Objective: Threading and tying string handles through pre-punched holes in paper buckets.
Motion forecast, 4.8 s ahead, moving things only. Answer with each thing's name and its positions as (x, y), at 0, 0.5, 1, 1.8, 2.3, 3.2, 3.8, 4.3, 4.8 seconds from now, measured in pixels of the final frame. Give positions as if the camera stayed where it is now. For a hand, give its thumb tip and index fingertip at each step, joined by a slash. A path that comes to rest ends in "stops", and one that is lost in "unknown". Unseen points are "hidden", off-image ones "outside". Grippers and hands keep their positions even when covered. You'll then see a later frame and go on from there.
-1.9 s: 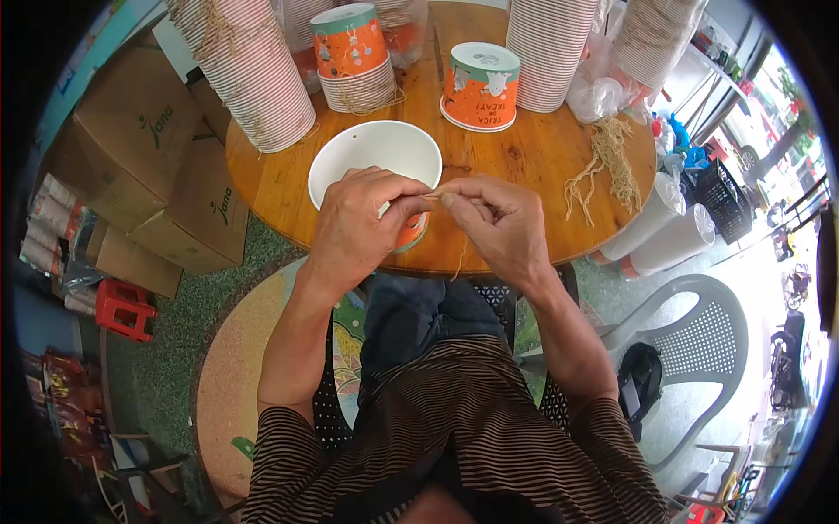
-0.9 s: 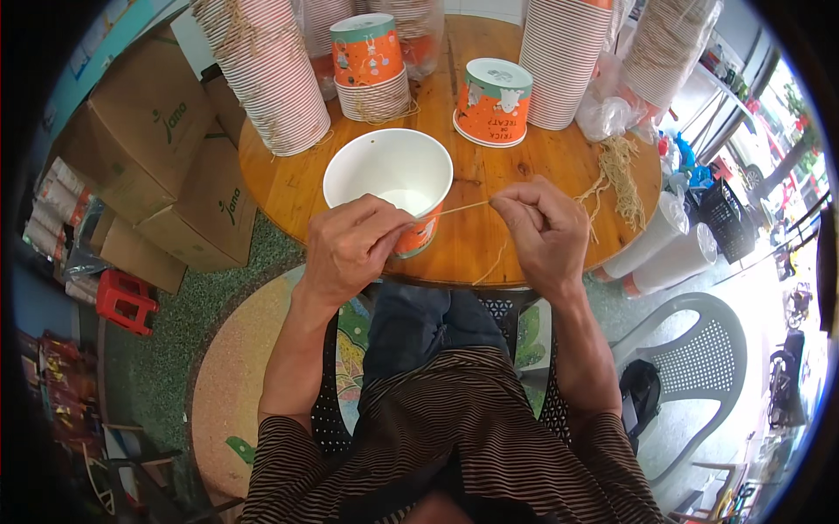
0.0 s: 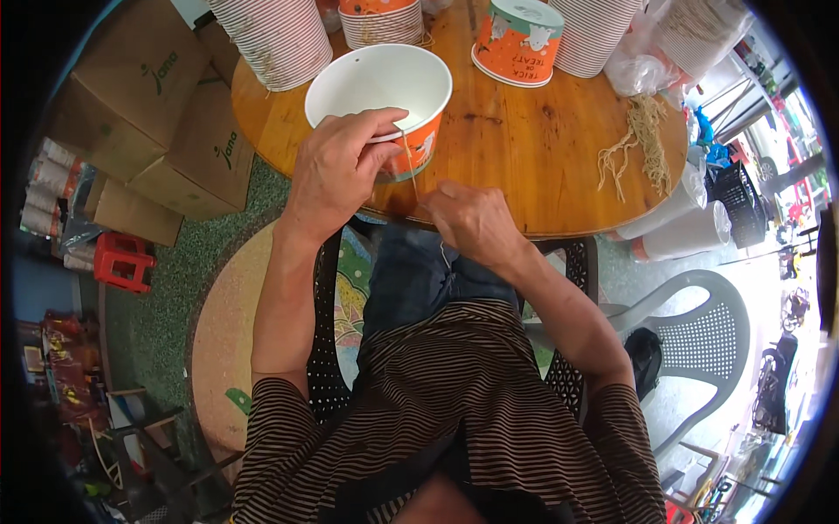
orange Halloween paper bucket: (384, 105) (385, 110) (385, 106) (396, 120) (376, 104) (417, 122) (419, 116) stops
piece of twine string: (416, 190) (410, 206) (491, 181) (482, 120) (475, 111) (505, 110) (472, 127) (466, 111) (460, 121)
left hand: (392, 144)/(401, 112) (402, 144)/(403, 131) (411, 144)/(410, 126) (320, 121)/(341, 113) (458, 152)/(471, 120) (374, 151)/(389, 142) (515, 220)/(501, 215) (461, 183)/(457, 186) (454, 195)/(447, 193)
right hand: (435, 210)/(434, 203) (429, 232)/(433, 227) (545, 214)/(533, 202) (598, 130)/(566, 118) (572, 177)/(535, 112) (573, 129)/(549, 140) (508, 160)/(510, 155) (518, 185)/(498, 140) (522, 174)/(530, 127)

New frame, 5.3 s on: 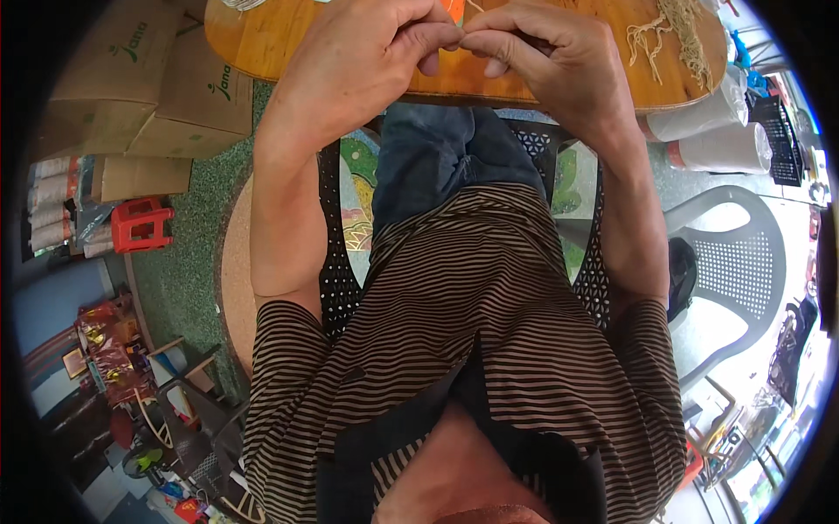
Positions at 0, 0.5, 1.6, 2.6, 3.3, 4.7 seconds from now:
orange Halloween paper bucket: (448, 9) outside outside outside (403, 12) outside
piece of twine string: (472, 7) outside outside outside outside outside
left hand: (452, 25)/(434, 40) outside (406, 31)/(396, 16) (419, 33)/(406, 19) outside outside
right hand: (481, 37)/(472, 30) outside (483, 23)/(485, 21) (473, 28)/(476, 24) (473, 23)/(477, 16) (487, 34)/(488, 24)

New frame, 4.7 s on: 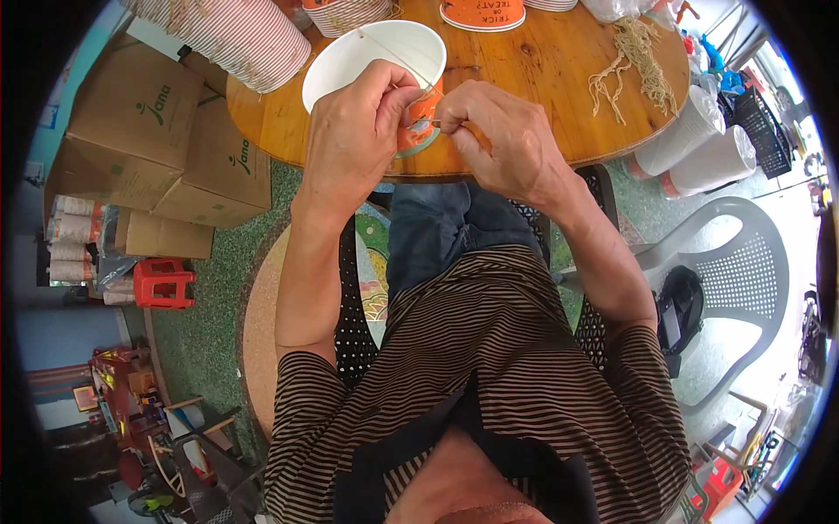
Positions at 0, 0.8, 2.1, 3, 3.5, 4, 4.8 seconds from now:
orange Halloween paper bucket: (388, 72) (394, 68) (412, 73) (416, 67) (420, 71) (426, 70) (413, 76)
piece of twine string: (419, 76) (438, 61) (448, 63) (446, 61) (443, 62) (451, 72) (446, 76)
left hand: (416, 88)/(410, 90) (416, 92)/(417, 106) (429, 103)/(432, 78) (433, 103)/(444, 85) (430, 99)/(436, 94) (428, 103)/(418, 86) (417, 107)/(416, 101)
right hand: (458, 123)/(457, 116) (444, 121)/(443, 99) (462, 109)/(458, 104) (462, 106)/(460, 99) (460, 104)/(455, 79) (445, 120)/(453, 114) (449, 118)/(447, 110)

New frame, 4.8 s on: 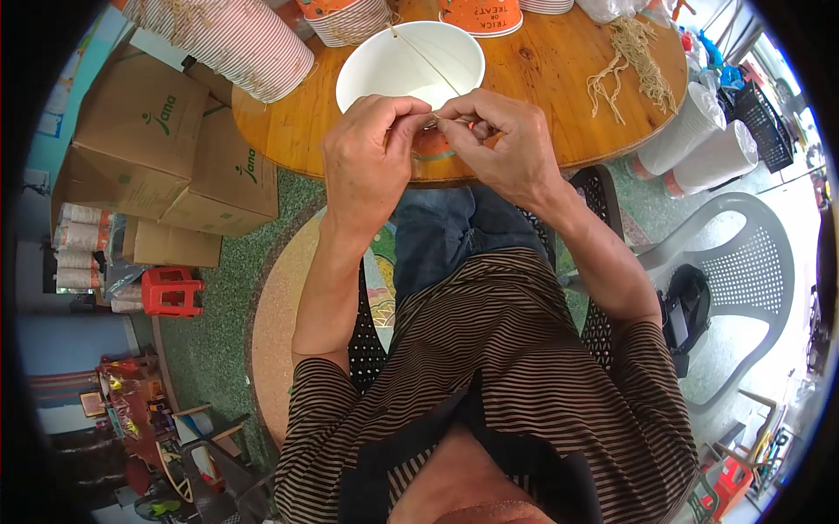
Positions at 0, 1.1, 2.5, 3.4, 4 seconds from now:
left hand: (419, 114)/(418, 108) (427, 104)/(417, 75) (426, 105)/(413, 84) stops
right hand: (450, 123)/(448, 116) (455, 114)/(455, 108) (450, 119)/(442, 104) (461, 117)/(465, 106) (453, 113)/(454, 102)

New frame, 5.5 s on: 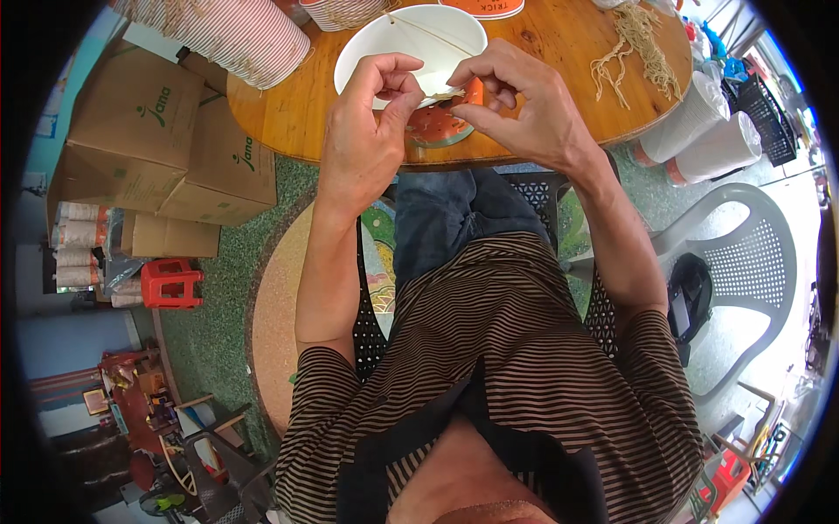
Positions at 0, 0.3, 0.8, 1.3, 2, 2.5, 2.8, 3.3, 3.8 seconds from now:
orange Halloween paper bucket: (425, 73) (425, 74) (425, 75) (417, 68) (409, 67) (413, 66) (421, 66) stops
piece of twine string: (461, 50) (467, 54) (467, 53) (473, 46) (469, 46) (470, 49) (475, 56) (476, 63) (473, 56)
left hand: (419, 90)/(419, 66) (420, 92)/(419, 68) (422, 95)/(422, 69) (440, 101)/(439, 89) (431, 92)/(430, 79) (426, 88)/(422, 81) (436, 93)/(423, 91) (426, 97)/(421, 95) (419, 96)/(411, 96)
right hand: (469, 103)/(460, 77) (462, 99)/(462, 86) (470, 84)/(470, 80) (478, 75)/(480, 69) (471, 82)/(471, 70) (460, 96)/(462, 72) (456, 98)/(458, 86) (455, 108)/(460, 98) (470, 106)/(463, 93)

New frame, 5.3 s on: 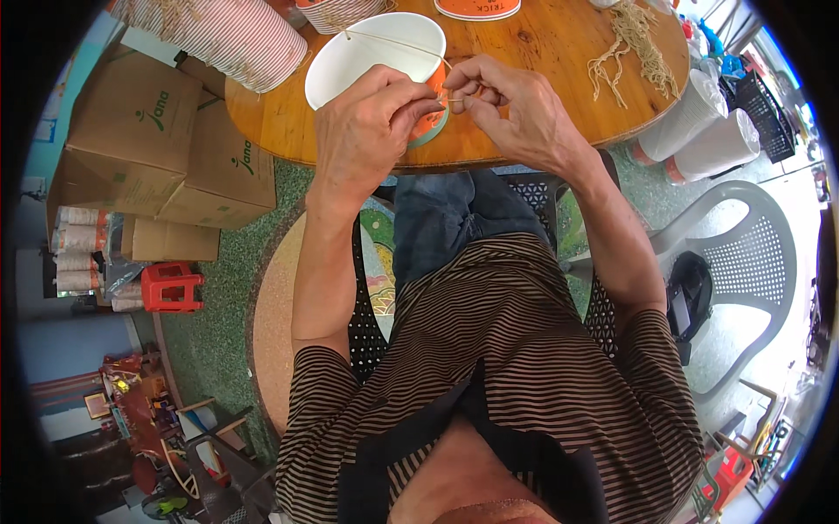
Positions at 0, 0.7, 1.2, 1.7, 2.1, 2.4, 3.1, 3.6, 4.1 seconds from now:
orange Halloween paper bucket: (385, 65) (385, 68) (403, 65) (418, 84) (398, 70) (398, 67) (409, 96) (376, 84) (345, 103)
piece of twine string: (443, 60) (447, 66) (464, 87) (465, 111) (425, 112) (431, 113) (443, 108) (402, 105) (368, 72)
left hand: (425, 102)/(429, 90) (428, 111)/(430, 106) (421, 123)/(431, 115) (412, 136)/(435, 127) (404, 106)/(412, 93) (411, 109)/(426, 86) (371, 98)/(394, 80) (341, 99)/(354, 86) (287, 79)/(298, 62)
right hand: (474, 97)/(459, 79) (477, 99)/(463, 86) (490, 74)/(481, 69) (502, 78)/(493, 72) (462, 123)/(450, 113) (454, 116)/(442, 110) (478, 111)/(462, 104) (451, 141)/(433, 104) (439, 113)/(408, 71)

